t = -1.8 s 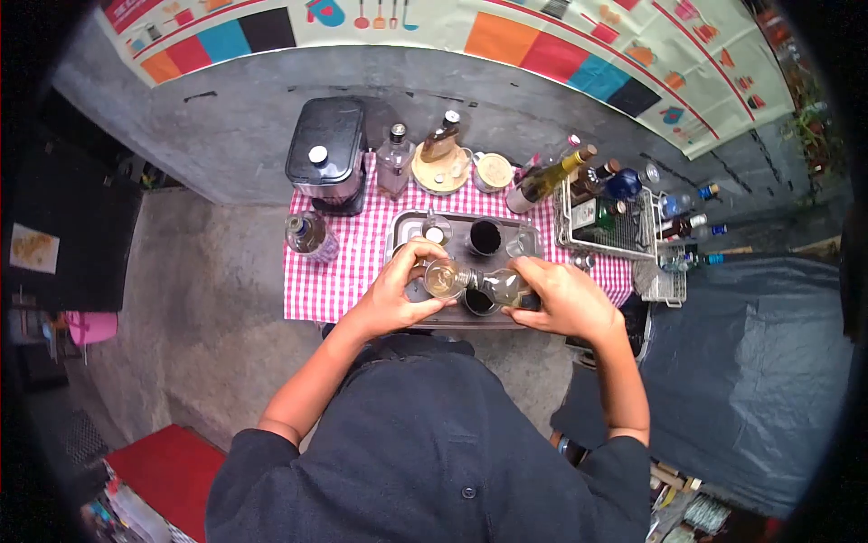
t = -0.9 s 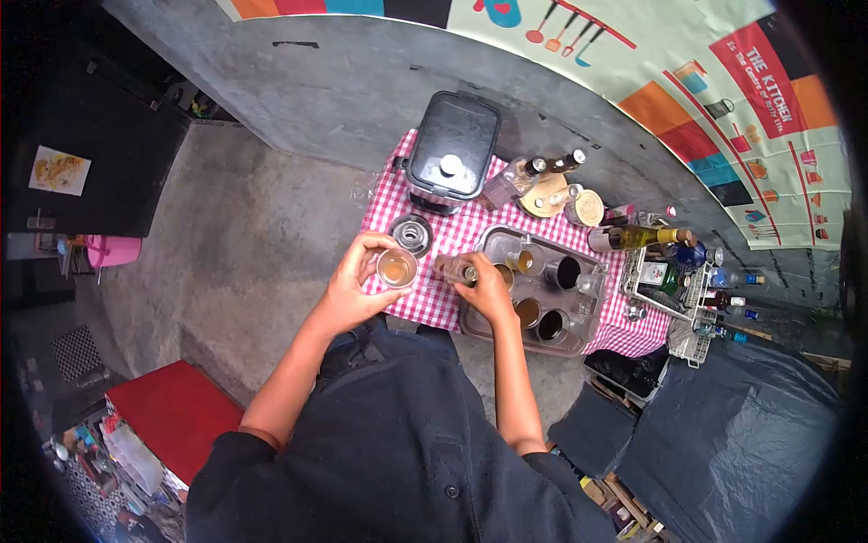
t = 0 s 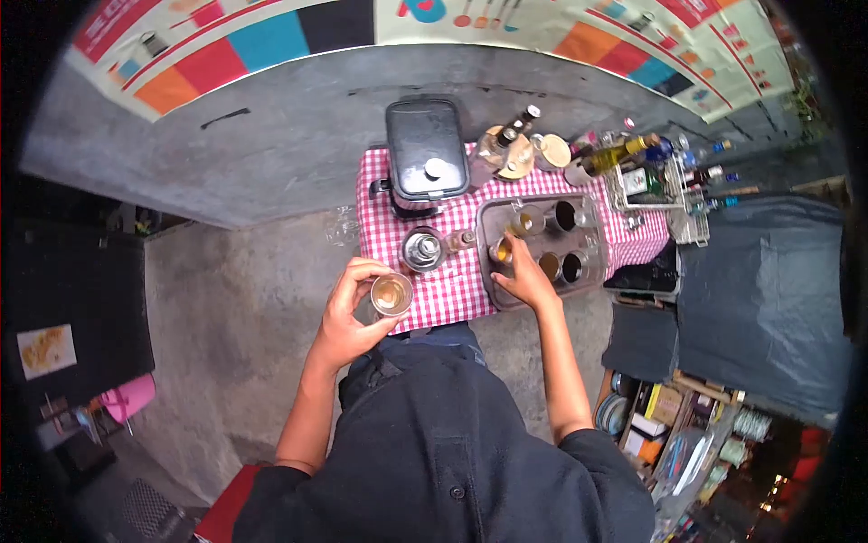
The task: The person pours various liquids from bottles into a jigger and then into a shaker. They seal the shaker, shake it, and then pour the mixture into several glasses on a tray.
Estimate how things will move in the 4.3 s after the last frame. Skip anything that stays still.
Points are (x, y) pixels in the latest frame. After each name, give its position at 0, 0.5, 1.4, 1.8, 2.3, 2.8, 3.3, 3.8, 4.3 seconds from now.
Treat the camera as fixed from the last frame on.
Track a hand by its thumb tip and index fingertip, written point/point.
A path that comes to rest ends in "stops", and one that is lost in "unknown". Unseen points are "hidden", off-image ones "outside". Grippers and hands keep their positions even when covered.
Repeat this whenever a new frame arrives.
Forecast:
clear measuring shot glass: (391, 295) (500, 283) (507, 255) (516, 253) (500, 276) (441, 281) (385, 283) (364, 273) (412, 263)
small clear glass bottle: (461, 240) (461, 240) (461, 240) (461, 240) (461, 240) (461, 240) (460, 240) (483, 233) (548, 221)
left hand: (402, 317)/(388, 271) (507, 304)/(496, 261) (512, 269)/(510, 242) (515, 266)/(514, 237) (513, 288)/(499, 258) (456, 298)/(438, 265) (398, 298)/(382, 264) (375, 294)/(363, 253) (426, 289)/(414, 240)
right hand: (495, 278)/(507, 235) (552, 277)/(566, 233) (543, 286)/(535, 249) (543, 285)/(538, 244) (565, 278)/(565, 241) (485, 260)/(482, 221) (465, 255)/(465, 229) (488, 244)/(496, 217) (571, 216)/(543, 192)

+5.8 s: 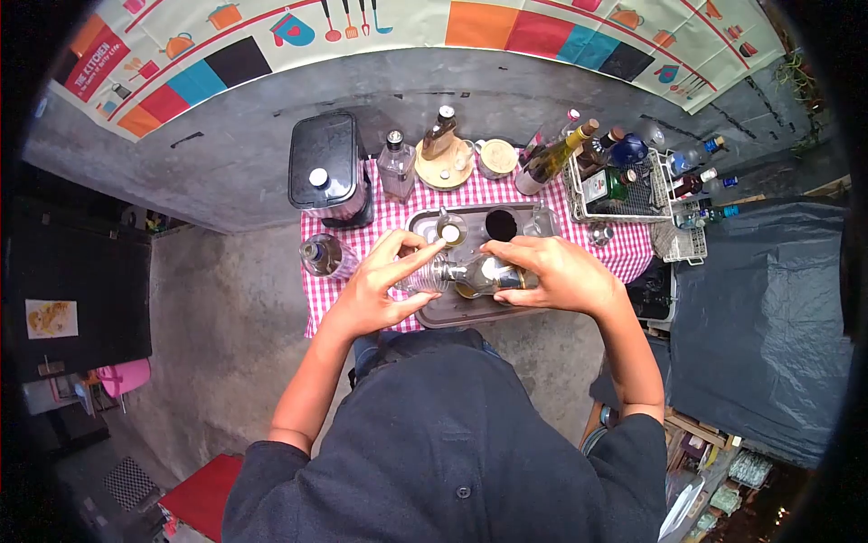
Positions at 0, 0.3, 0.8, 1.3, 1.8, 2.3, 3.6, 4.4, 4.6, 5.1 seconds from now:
clear measuring shot glass: (425, 277) (438, 278) (449, 276) (427, 270) (382, 257) (334, 242) (243, 258) (299, 273) (347, 282) (397, 277)
small clear glass bottle: (488, 276) (503, 275) (513, 275) (493, 271) (447, 260) (380, 247) (372, 242) (370, 248) stops
left hand: (431, 298)/(444, 243) (446, 299)/(455, 234) (459, 300)/(465, 243) (433, 295)/(440, 247) (386, 285)/(388, 235) (337, 270)/(331, 220) (251, 280)/(240, 238) (304, 299)/(297, 250) (351, 307)/(348, 262) (410, 288)/(396, 255)
right hand: (504, 299)/(488, 247) (519, 303)/(502, 248) (530, 300)/(511, 246) (511, 299)/(494, 241) (468, 291)/(452, 231) (406, 276)/(401, 220) (368, 255)/(381, 228) (454, 289)/(472, 241) (462, 297)/(473, 246) (463, 297)/(464, 262)

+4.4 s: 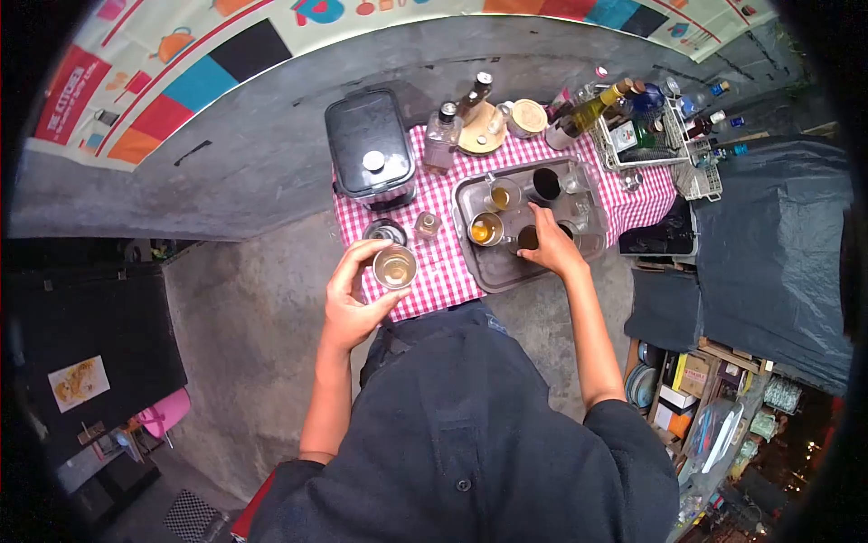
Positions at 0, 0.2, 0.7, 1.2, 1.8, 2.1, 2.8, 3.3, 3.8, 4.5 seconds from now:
clear measuring shot glass: (395, 267) (441, 267) (465, 251) (481, 239) (482, 239) (450, 267) (436, 267) stops
left hand: (404, 294)/(386, 243) (451, 291)/(440, 245) (482, 259)/(463, 228) (492, 249)/(481, 224) (490, 250)/(480, 217) (462, 275)/(451, 249) (446, 275)/(430, 256) (448, 288)/(432, 267) (487, 255)/(474, 218) (490, 243)/(471, 212)
right hand: (521, 252)/(532, 203) (526, 258)/(529, 207) (525, 258)/(521, 224) (524, 259)/(520, 227) (524, 258)/(519, 222) (524, 260)/(518, 220) (523, 260)/(519, 216) (529, 239)/(531, 202) (541, 274)/(554, 236) (568, 284)/(582, 253)

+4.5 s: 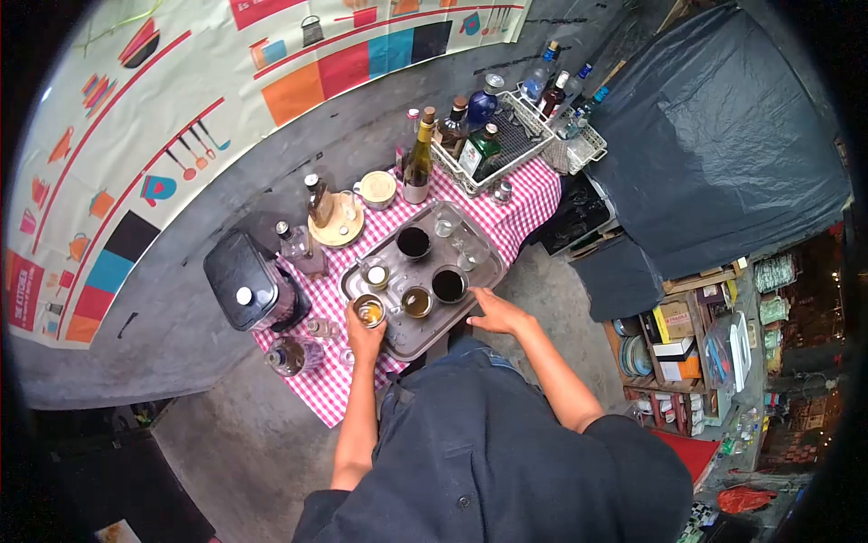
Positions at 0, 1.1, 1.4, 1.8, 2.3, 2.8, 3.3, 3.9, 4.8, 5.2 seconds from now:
steel cocktail shaker cup: (369, 312) (447, 319) (458, 276) (444, 270) (371, 326) (350, 352) (359, 304) (434, 239) (446, 231) (462, 225)
steel cocktail shaker lid: (502, 191) (502, 189) (516, 192) (480, 220) (386, 305) (350, 342) (360, 286) (465, 198) (449, 195) (461, 198)
left hand: (383, 319)/(354, 299) (470, 312)/(424, 313) (489, 271)/(435, 267) (477, 284)/(423, 251) (406, 338)/(349, 305) (377, 366)/(327, 325) (389, 319)/(334, 264) (466, 259)/(416, 184) (485, 234)/(417, 191) (510, 216)/(429, 177)
right hand: (469, 322)/(471, 287) (499, 203)/(498, 184) (514, 201)/(504, 188) (485, 246)/(453, 213) (405, 325)/(375, 277) (372, 359)/(343, 304) (381, 317)/(350, 242) (477, 238)/(442, 173) (470, 264)/(433, 181) (466, 260)/(458, 194)

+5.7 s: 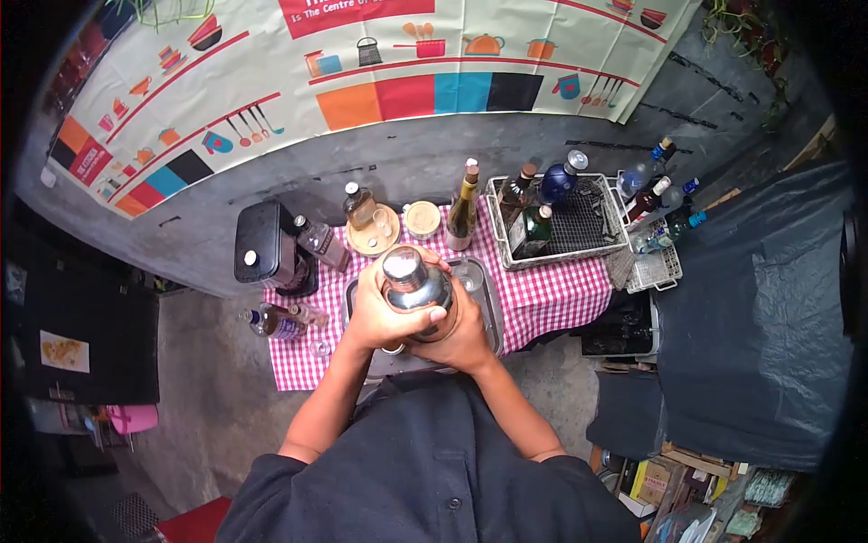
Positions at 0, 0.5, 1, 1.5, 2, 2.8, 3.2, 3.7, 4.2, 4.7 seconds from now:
steel cocktail shaker cup: (423, 305) (421, 289) (411, 296) (415, 298) (379, 310) (342, 324) (357, 337) (342, 346) (432, 339) (477, 332)
steel cocktail shaker lid: (411, 278) (407, 266) (399, 272) (412, 262) (383, 284) (351, 298) (370, 301) (354, 334) (449, 311) (485, 318)
left hand: (441, 313)/(431, 262) (455, 288)/(403, 230) (428, 310)/(426, 257) (417, 315)/(403, 243) (384, 316)/(377, 274) (322, 310)/(357, 297) (342, 320)/(347, 330) (334, 321)/(367, 324) (409, 332)/(416, 329) (454, 316)/(477, 314)
right hand: (400, 343)/(428, 271) (400, 310)/(434, 250) (388, 333)/(419, 267) (394, 331)/(422, 257) (383, 354)/(374, 269) (329, 346)/(320, 305) (371, 307)/(390, 281) (327, 364)/(331, 326) (460, 314)/(460, 298) (466, 350)/(500, 300)

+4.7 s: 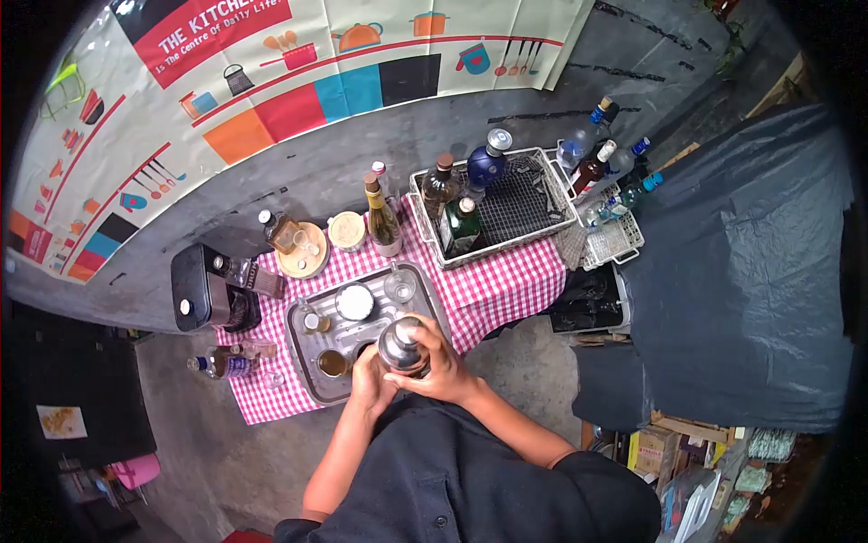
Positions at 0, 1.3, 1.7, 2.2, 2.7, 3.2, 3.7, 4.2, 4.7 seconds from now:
steel cocktail shaker cup: (399, 356) (375, 354) (308, 370) (292, 387) (279, 389) (305, 368) (377, 355) (320, 368) (305, 343)
steel cocktail shaker lid: (406, 339) (394, 323) (311, 353) (309, 359) (300, 358) (315, 351) (378, 322) (315, 352) (309, 325)
left hand: (375, 340)/(402, 333) (347, 361)/(356, 357) (290, 355)/(312, 352) (264, 377)/(285, 375) (251, 378)/(280, 372) (283, 355)/(311, 351) (334, 357)/(351, 345) (305, 342)/(326, 331) (287, 349)/(302, 347)
right hand: (390, 378)/(409, 325) (386, 332)/(415, 300) (294, 386)/(295, 343) (295, 371)/(332, 339) (288, 370)/(325, 334) (293, 388)/(310, 338) (406, 316)/(372, 315) (312, 393)/(294, 353) (292, 364)/(312, 307)

